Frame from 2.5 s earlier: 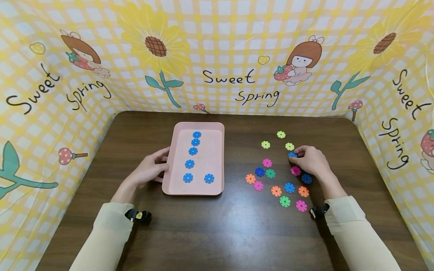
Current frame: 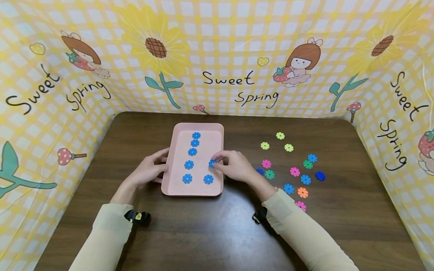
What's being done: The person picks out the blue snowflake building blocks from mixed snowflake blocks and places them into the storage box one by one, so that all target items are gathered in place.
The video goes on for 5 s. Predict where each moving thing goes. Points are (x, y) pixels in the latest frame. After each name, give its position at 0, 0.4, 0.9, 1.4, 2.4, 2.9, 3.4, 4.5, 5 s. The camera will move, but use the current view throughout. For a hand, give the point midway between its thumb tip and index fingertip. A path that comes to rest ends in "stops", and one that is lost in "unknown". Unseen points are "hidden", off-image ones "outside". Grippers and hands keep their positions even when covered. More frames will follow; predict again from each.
blue snowflake block: (312, 158) (312, 158) (312, 158) (312, 158) (312, 158) (312, 158) (312, 158) (294, 154) (267, 152)
right hand: (206, 162) (201, 164) (205, 160) (222, 154) (294, 147) (305, 155) (303, 158) (288, 151) (262, 150)

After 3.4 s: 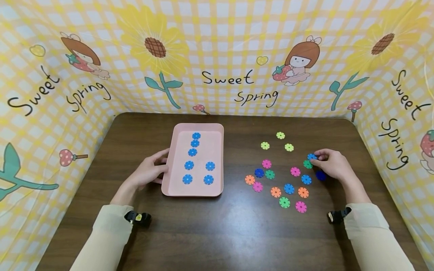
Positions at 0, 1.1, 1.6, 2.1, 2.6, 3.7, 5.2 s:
blue snowflake block: (312, 157) (295, 153) (267, 152) (239, 151) (219, 150) (210, 155) (211, 154)
right hand: (303, 157) (288, 151) (262, 150) (232, 149) (213, 150) (205, 150) (269, 175)

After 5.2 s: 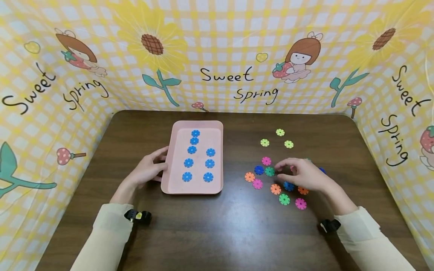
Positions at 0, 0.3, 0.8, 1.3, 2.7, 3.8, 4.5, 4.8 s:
blue snowflake block: (289, 185) (289, 185) (289, 186) (289, 187) (251, 156) (211, 139) stops
right hand: (268, 173) (274, 179) (279, 187) (281, 188) (244, 155) (204, 138) (203, 139) (209, 135)

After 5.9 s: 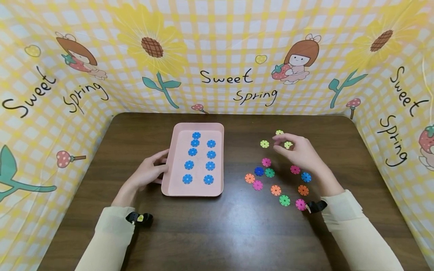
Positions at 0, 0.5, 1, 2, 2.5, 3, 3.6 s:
blue snowflake block: (306, 177) (306, 177) (306, 177) (305, 176) (281, 160) (245, 145) (215, 135)
right hand: (265, 144) (286, 159) (294, 171) (296, 173) (273, 158) (238, 144) (210, 133)

